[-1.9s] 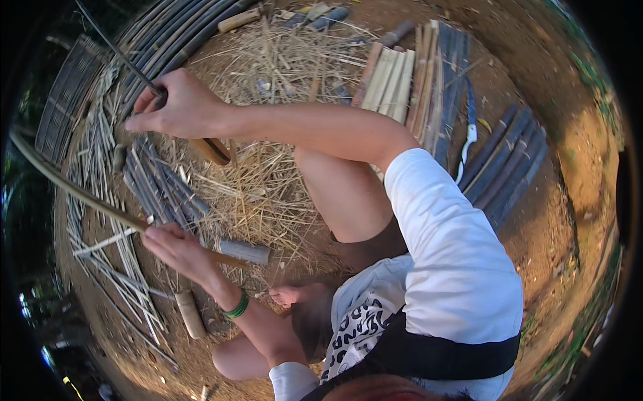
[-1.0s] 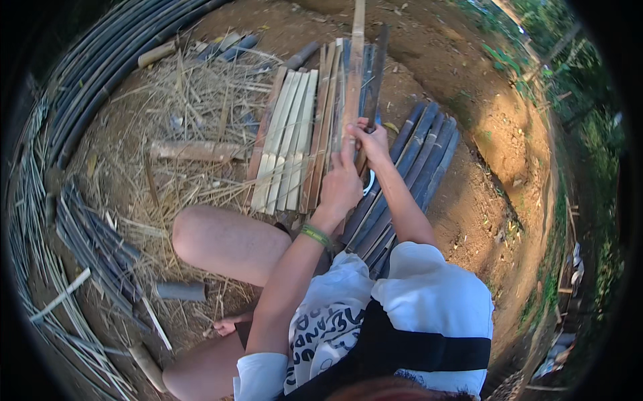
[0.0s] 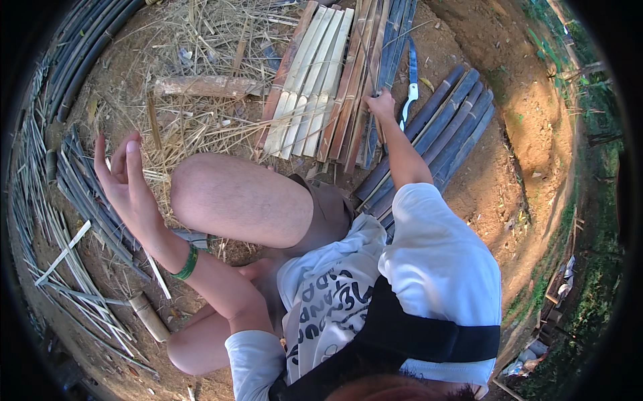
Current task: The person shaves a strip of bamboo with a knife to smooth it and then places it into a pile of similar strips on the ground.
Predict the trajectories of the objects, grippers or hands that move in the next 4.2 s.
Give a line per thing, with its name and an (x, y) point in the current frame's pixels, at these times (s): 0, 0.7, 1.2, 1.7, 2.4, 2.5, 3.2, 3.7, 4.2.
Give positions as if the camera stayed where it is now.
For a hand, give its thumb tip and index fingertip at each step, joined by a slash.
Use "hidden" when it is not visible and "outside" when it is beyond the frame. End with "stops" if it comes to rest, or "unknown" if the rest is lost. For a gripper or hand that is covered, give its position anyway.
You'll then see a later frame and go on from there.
machete with wooden handle: (381, 90) (389, 104) stops
brown-backed bamboo strip: (369, 80) (369, 80) (369, 80) (369, 80) (369, 80) (369, 80) (378, 84) (367, 78) (343, 64)
bunch of thin bamboo shavings: (256, 125) (256, 125) (256, 125) (252, 124) (240, 124) (222, 92) (129, 188) hidden hidden
long thin bamboo sliver: hidden hidden hidden hidden hidden hidden (74, 214) (89, 208) (112, 224)
left hand: (135, 141)/(108, 137) (251, 181)/(233, 167) (272, 189)/(246, 170) (278, 180)/(254, 156) (228, 134)/(217, 108) (195, 124)/(183, 107) (71, 196)/(79, 205) (108, 165)/(84, 199) (127, 167)/(99, 190)
right hand: (370, 98)/(384, 90) (378, 134)/(396, 130) (348, 122)/(355, 113) (301, 121)/(297, 106) (267, 118)/(256, 114) (249, 129)/(237, 120) (367, 126)/(375, 125) (347, 107)/(349, 117) (330, 93)/(339, 97)

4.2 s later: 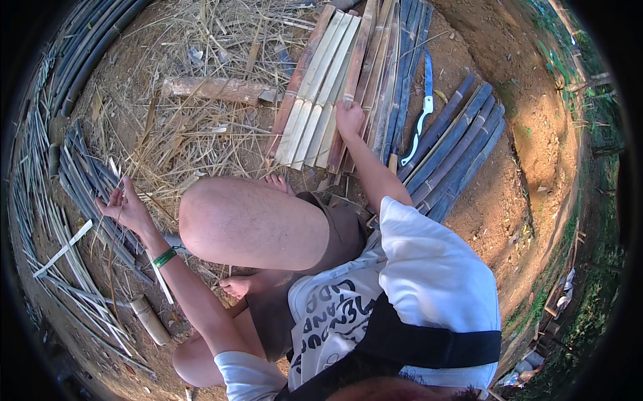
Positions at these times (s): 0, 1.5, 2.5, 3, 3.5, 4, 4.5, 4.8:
brown-backed bamboo strip: (354, 72) (359, 74) (390, 85) stops
pale bamboo strip with node: (335, 110) (335, 110) (335, 110) (347, 92) (347, 89) (276, 59) (241, 23) (209, 39)
long thin bamboo sliver: (114, 236) (140, 267) (119, 191) (182, 171) (201, 153) (228, 132) hidden hidden
left hand: (128, 176)/(99, 199) (140, 193)/(120, 207) (110, 210)/(118, 219) (176, 190)/(177, 184) (192, 192)/(197, 182) (186, 161)/(191, 162) (88, 177)/(83, 190) (153, 114)/(166, 99)
right hand: (339, 101)/(348, 106) (358, 104)/(360, 104) (377, 127)/(389, 120) (327, 126)/(339, 127) (326, 120)/(338, 115) (256, 80)/(257, 74) (230, 37)/(230, 30) (195, 65)/(194, 54)

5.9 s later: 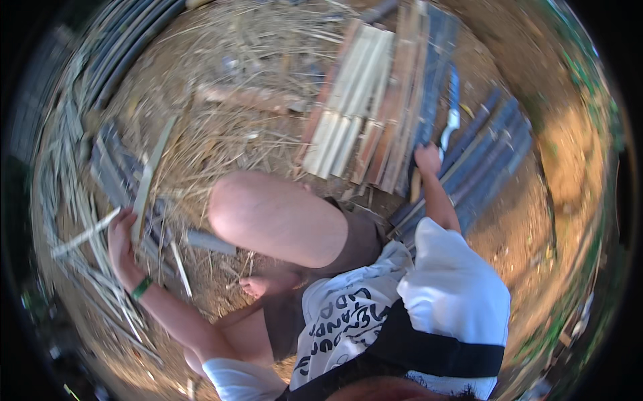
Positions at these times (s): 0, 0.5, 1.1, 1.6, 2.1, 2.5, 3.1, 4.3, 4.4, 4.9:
machete with wooden handle: (426, 140) hidden hidden hidden (67, 300) (117, 264) (150, 281) (154, 263) (149, 269) (150, 270)
pale bamboo strip with node: (152, 170) (154, 178) (115, 214) (101, 253) (125, 279) (102, 310) (131, 307) (137, 293) stops
left hand: (133, 214)/(135, 207) (148, 232)/(138, 215) (93, 252)/(95, 247) (52, 288)/(55, 286) (76, 296)/(74, 302) (76, 345)/(84, 347) (137, 368)/(140, 341) (140, 363)/(144, 333) stops
right hand: (424, 146)/(433, 148) (408, 156)/(419, 155) (357, 118)/(374, 110) (364, 48)/(379, 48) (203, 190)/(198, 187) (206, 267)/(207, 263) (214, 294)/(226, 290) (204, 279)/(223, 279) (199, 294)/(217, 289) (204, 280)/(223, 280)

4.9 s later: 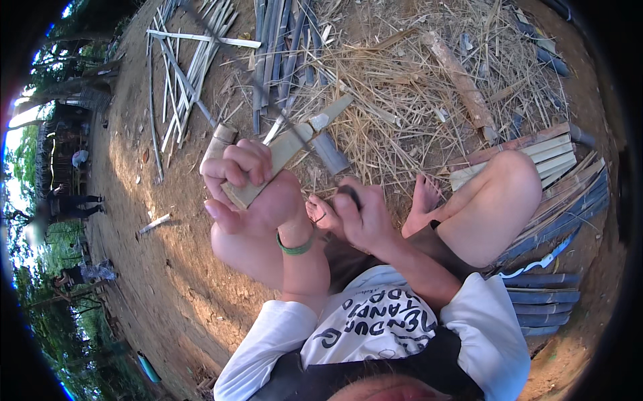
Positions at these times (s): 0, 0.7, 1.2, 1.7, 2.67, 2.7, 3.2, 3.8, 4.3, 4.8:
machete with wooden handle: (286, 122) (338, 125) (275, 139) (298, 127) (370, 127) (371, 126) (340, 132) (334, 137) (281, 126) (336, 135)
pale bamboo strip with node: (291, 142) (294, 138) (277, 132) (274, 134) (286, 117) (287, 116) (277, 121) (264, 111) (261, 112) (243, 107)
left hand: (199, 208)/(240, 182) (209, 207)/(246, 181) (188, 183)/(219, 170) (191, 174)/(218, 169) (187, 157)/(208, 156) (185, 150)/(206, 150) (162, 153)/(186, 156) (153, 125)/(175, 132) (147, 116)/(172, 119) (115, 117)/(140, 128)
right hand: (336, 185)/(342, 199) (365, 174)/(366, 195) (328, 185)/(337, 195) (330, 178)/(341, 189) (374, 145)/(381, 166) (378, 144)/(385, 165) (349, 156)/(352, 178) (350, 160)/(356, 179) (318, 167)/(330, 182) (347, 156)/(353, 174)

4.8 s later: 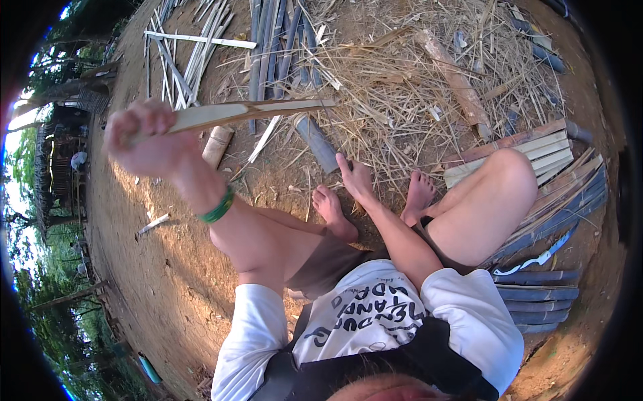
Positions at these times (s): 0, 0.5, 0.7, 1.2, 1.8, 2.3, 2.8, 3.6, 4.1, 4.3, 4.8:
machete with wooden handle: (330, 135) (332, 153) (326, 144) (334, 106) (254, 140) (232, 133) (290, 115) (333, 120) (340, 138) (335, 136) (331, 145)
pale bamboo strip with node: (233, 112) (168, 180) (177, 191) (222, 131) (237, 122) (250, 113) (265, 101) (270, 96) (225, 111) (247, 109) (239, 111)
short grey bamboo tube: (318, 143) (322, 144) (316, 136) (334, 120) stops
left hand: (114, 125)/(137, 135) (65, 255)/(82, 253) (71, 257)/(87, 255) (97, 146)/(122, 146) (103, 132)/(128, 141) (118, 127)/(145, 141) (164, 102)/(188, 113) (162, 94)/(182, 105) (75, 137)/(90, 151) (110, 103)/(127, 114) (109, 106)/(125, 112)
right hand: (340, 156)/(347, 174) (329, 172)/(337, 175) (327, 147)/(336, 147) (335, 148)/(339, 168) (295, 191)/(308, 201) (294, 190)/(309, 202) (312, 163)/(320, 184) (338, 144)/(344, 170) (344, 159)/(348, 182) (344, 164)/(349, 186) (341, 167)/(347, 188)

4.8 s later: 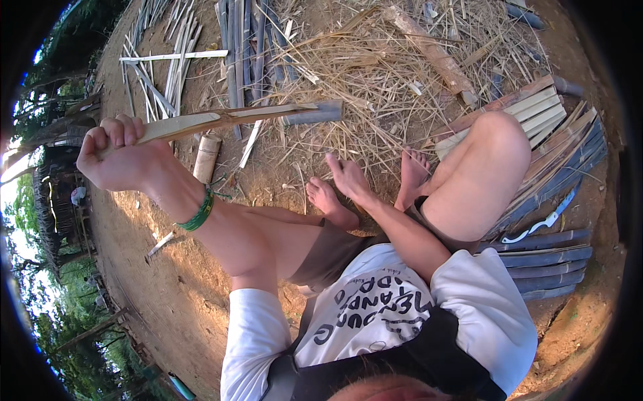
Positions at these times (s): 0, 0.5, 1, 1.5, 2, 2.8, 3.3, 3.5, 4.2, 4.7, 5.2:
machete with wooden handle: (316, 135) (304, 133) (323, 120) (297, 108) (257, 107) (241, 118) (206, 132) (184, 161) (192, 149) (301, 124) (295, 141)
pale bamboo strip with node: (209, 119) (212, 114) (214, 109) (207, 116) (223, 142) (218, 135) (229, 138) (226, 157) (240, 146) (244, 136) (196, 161)
left hand: (88, 139)/(103, 142) (88, 129)/(104, 138) (80, 135)/(107, 129) (72, 189)/(113, 139) (80, 203)/(131, 148) (80, 226)/(124, 172) (93, 217)/(140, 176) (87, 247)/(132, 204) (115, 214)/(160, 176) (114, 202)/(165, 167) (66, 227)/(102, 191)
right hand: (330, 156)/(339, 176) (319, 156)/(329, 173) (335, 147)/(343, 172) (318, 146)/(325, 173) (306, 166)/(310, 200) (299, 179)/(311, 205) (282, 201)/(302, 209) (278, 214)/(301, 218) (291, 192)/(305, 202) (325, 150)/(333, 174) (315, 166)/(324, 189)

